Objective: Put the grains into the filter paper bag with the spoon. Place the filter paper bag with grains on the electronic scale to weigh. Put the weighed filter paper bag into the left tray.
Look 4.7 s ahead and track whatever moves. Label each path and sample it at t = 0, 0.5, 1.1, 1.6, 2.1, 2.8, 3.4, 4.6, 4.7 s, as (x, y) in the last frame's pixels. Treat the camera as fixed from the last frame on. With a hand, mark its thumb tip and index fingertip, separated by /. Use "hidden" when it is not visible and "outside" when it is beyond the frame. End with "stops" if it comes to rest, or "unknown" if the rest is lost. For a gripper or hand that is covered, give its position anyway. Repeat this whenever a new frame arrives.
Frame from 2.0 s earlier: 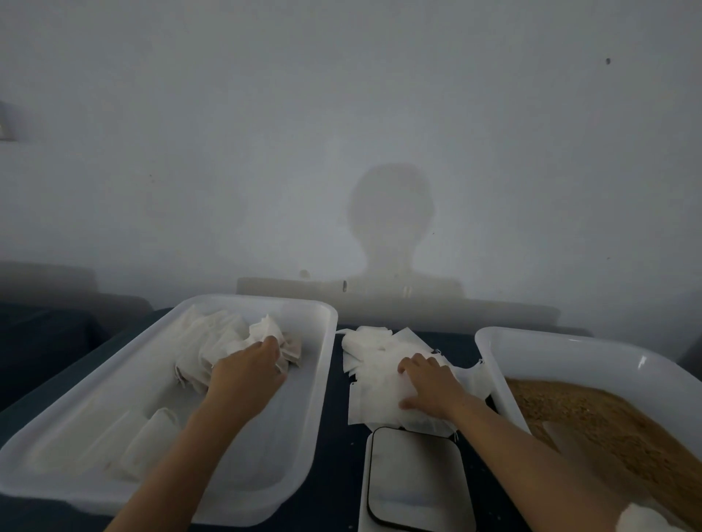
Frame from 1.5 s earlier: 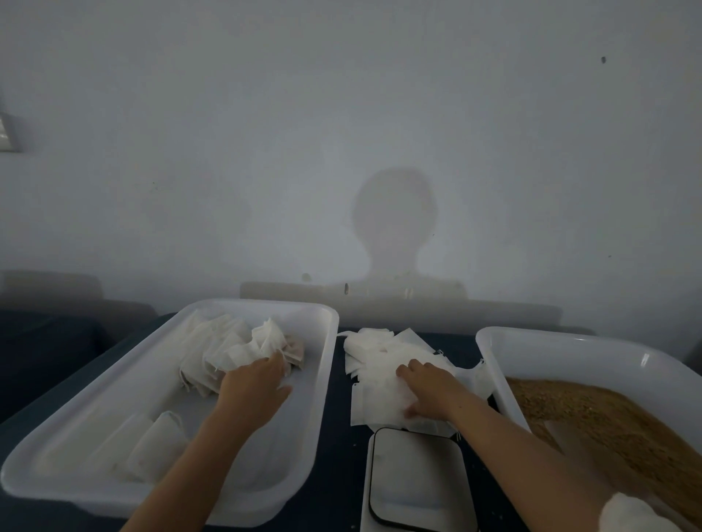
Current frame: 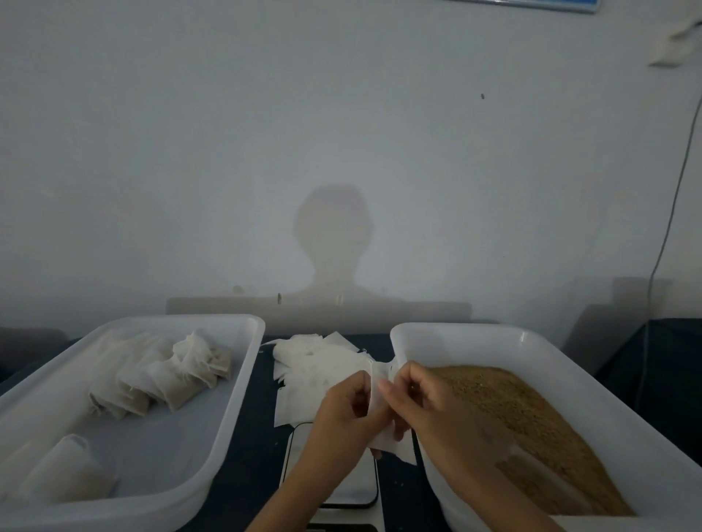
white drawstring filter paper bag: (389, 415) (394, 418) (410, 413) (418, 417) (480, 396) (455, 394) (454, 401) (459, 424) (459, 425)
clear plastic scoop: (508, 448) (508, 448) (508, 448) hidden hidden (490, 433) (487, 424) (520, 401) (520, 401)
left hand: (394, 396)/(384, 406) (405, 411)/(401, 419) (418, 415)/(413, 414) (411, 405)/(403, 401) (487, 407)/(477, 394) (459, 395)/(461, 385) (452, 404)/(458, 395) (472, 419)/(469, 414) (472, 419)/(470, 414)
right hand: (376, 382)/(394, 403) (390, 390)/(393, 412) (402, 399)/(409, 413) (413, 408)/(426, 400) (493, 394)/(499, 391) (520, 436)/(523, 439) (505, 422)/(510, 414) (561, 393)/(551, 374) (559, 389)/(549, 368)

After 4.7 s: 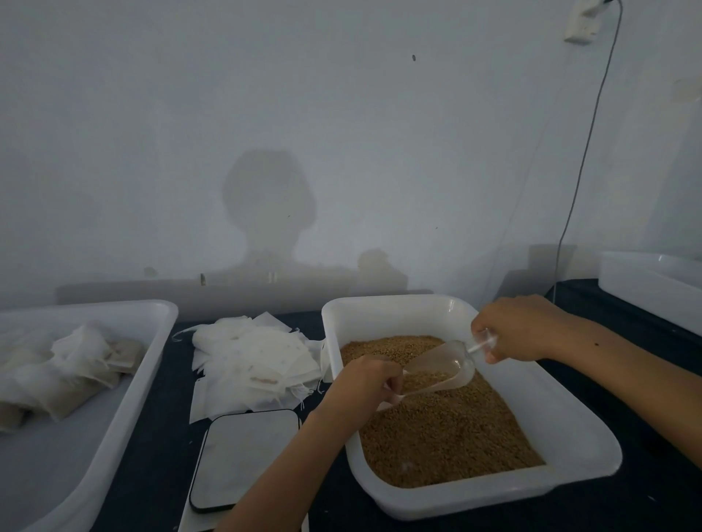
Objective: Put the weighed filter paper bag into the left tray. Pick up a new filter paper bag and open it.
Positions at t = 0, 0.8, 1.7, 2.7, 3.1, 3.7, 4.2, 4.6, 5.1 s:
white drawstring filter paper bag: (386, 398) (379, 379) (381, 395) (377, 383) (377, 384) (380, 397) (380, 385) (363, 349) (270, 399)
clear plastic scoop: (448, 365) (451, 392) (448, 363) (445, 400) (435, 405) (436, 358) (454, 380) (438, 399) (439, 414)
left hand: (399, 390)/(396, 386) (369, 359)/(375, 361) (387, 376)/(385, 377) (370, 361)/(373, 364) (365, 362)/(371, 366) (384, 375)/(381, 374) (370, 358)/(376, 359) (344, 318)/(343, 323) (258, 355)/(257, 358)
right hand: (477, 353)/(469, 334) (481, 395)/(483, 388) (485, 368)/(490, 364) (477, 392)/(473, 390) (466, 413)/(466, 406) (473, 354)/(468, 342) (490, 407)/(485, 403) (471, 425)/(470, 396) (270, 398)/(272, 374)

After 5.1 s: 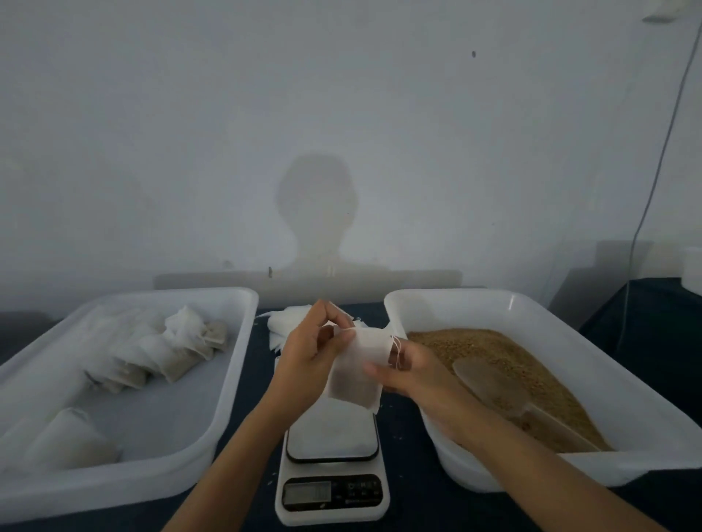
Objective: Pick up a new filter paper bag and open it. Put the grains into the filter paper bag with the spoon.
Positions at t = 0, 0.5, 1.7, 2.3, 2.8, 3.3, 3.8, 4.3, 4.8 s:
white drawstring filter paper bag: (360, 367) (332, 404) (331, 406) (337, 402) (428, 317) (496, 375) (505, 374) (517, 347) (483, 374)
clear plastic scoop: (508, 397) (508, 397) (508, 397) (508, 397) (508, 397) (508, 397) (508, 397) (508, 397) (522, 383)
left hand: (346, 331)/(348, 332) (328, 393)/(310, 397) (305, 381)/(298, 369) (333, 365)/(325, 371) (379, 302)/(377, 308) (380, 353)/(384, 352) (383, 357)/(388, 356) (466, 335)/(471, 374) (483, 350)/(471, 357)
right hand: (361, 366)/(358, 348) (330, 385)/(332, 384) (362, 369)/(356, 363) (362, 387)/(366, 365) (427, 341)/(427, 328) (499, 387)/(509, 365) (510, 387)/(517, 364) (517, 365)/(502, 339) (515, 390)/(512, 375)

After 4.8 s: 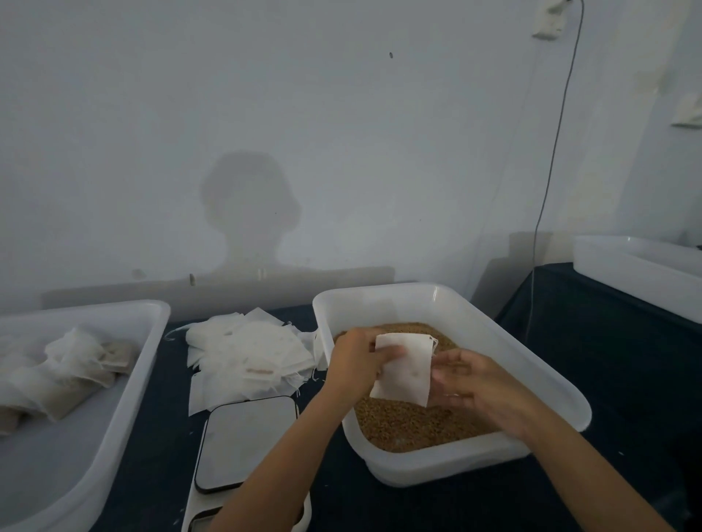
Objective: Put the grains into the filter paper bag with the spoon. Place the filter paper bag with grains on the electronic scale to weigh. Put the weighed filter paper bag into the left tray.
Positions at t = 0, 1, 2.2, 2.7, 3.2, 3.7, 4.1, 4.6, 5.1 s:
white drawstring filter paper bag: (403, 369) (392, 404) (394, 406) (371, 336) (237, 410) (249, 422) stops
clear plastic scoop: (436, 374) (460, 345) (438, 344) (444, 338) (410, 386) stops
left hand: (401, 345)/(392, 353) (389, 372)/(389, 377) (396, 386)/(391, 382) (348, 314)/(343, 320) (225, 369)/(219, 376) (239, 390)/(236, 373) (221, 392)/(211, 372) (224, 397)/(218, 385) (242, 397)/(241, 386)
right hand: (432, 380)/(430, 366) (490, 365)/(498, 358) (503, 325)/(468, 322) (465, 352)/(478, 351) (428, 382)/(435, 388) (273, 386)/(269, 369) (273, 393)/(277, 372) (284, 393)/(276, 374) (282, 399)/(277, 379)

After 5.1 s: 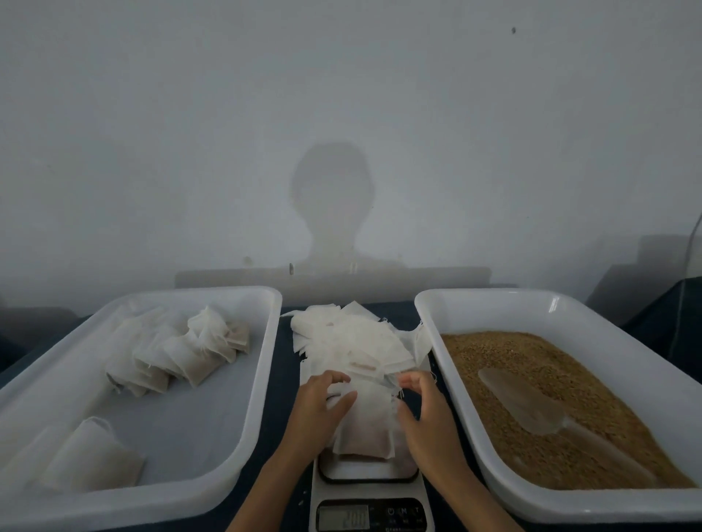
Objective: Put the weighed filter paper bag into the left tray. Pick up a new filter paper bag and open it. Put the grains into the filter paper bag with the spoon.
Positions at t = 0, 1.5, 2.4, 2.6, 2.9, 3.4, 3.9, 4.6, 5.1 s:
white drawstring filter paper bag: (365, 422) (364, 423) (357, 423) (366, 418) (443, 357) (563, 391) (540, 422) (540, 433) (538, 424)
clear plastic scoop: (540, 411) (542, 414) (551, 426) (552, 421) (574, 396) (656, 375) (643, 392) (620, 388) (615, 381)
left hand: (354, 391)/(351, 379) (360, 389)/(368, 392) (348, 392)/(347, 393) (361, 382)/(363, 386) (425, 335)/(431, 334) (549, 356)/(567, 366) (543, 389)/(544, 385) (538, 394)/(551, 395) (534, 389)/(543, 391)
right hand: (396, 400)/(393, 379) (588, 423)/(602, 418) (607, 439)/(614, 423) (613, 440)/(618, 425) (644, 426)/(649, 415) outside outside (701, 399)/outside (691, 387)/(694, 373)

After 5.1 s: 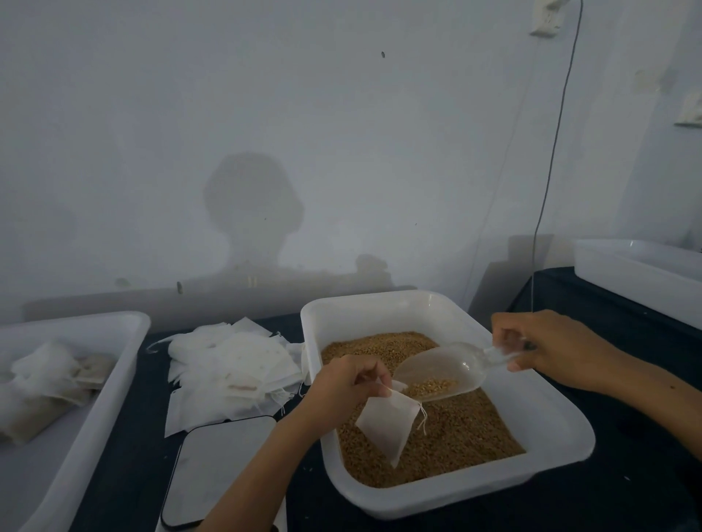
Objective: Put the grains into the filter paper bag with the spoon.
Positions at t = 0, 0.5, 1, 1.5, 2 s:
white drawstring filter paper bag: (389, 422) (360, 365) (254, 422) (230, 442) (233, 443)
clear plastic scoop: (451, 371) (433, 364) (405, 405) stops
left hand: (388, 389)/(391, 390) (356, 333)/(356, 338) (250, 377)/(247, 384) (223, 399)/(219, 391) (218, 409)/(202, 393)
right hand: (503, 368)/(502, 356) (469, 387)/(473, 385) (417, 390)/(424, 373) (253, 418)/(238, 401) (266, 417)/(260, 392)

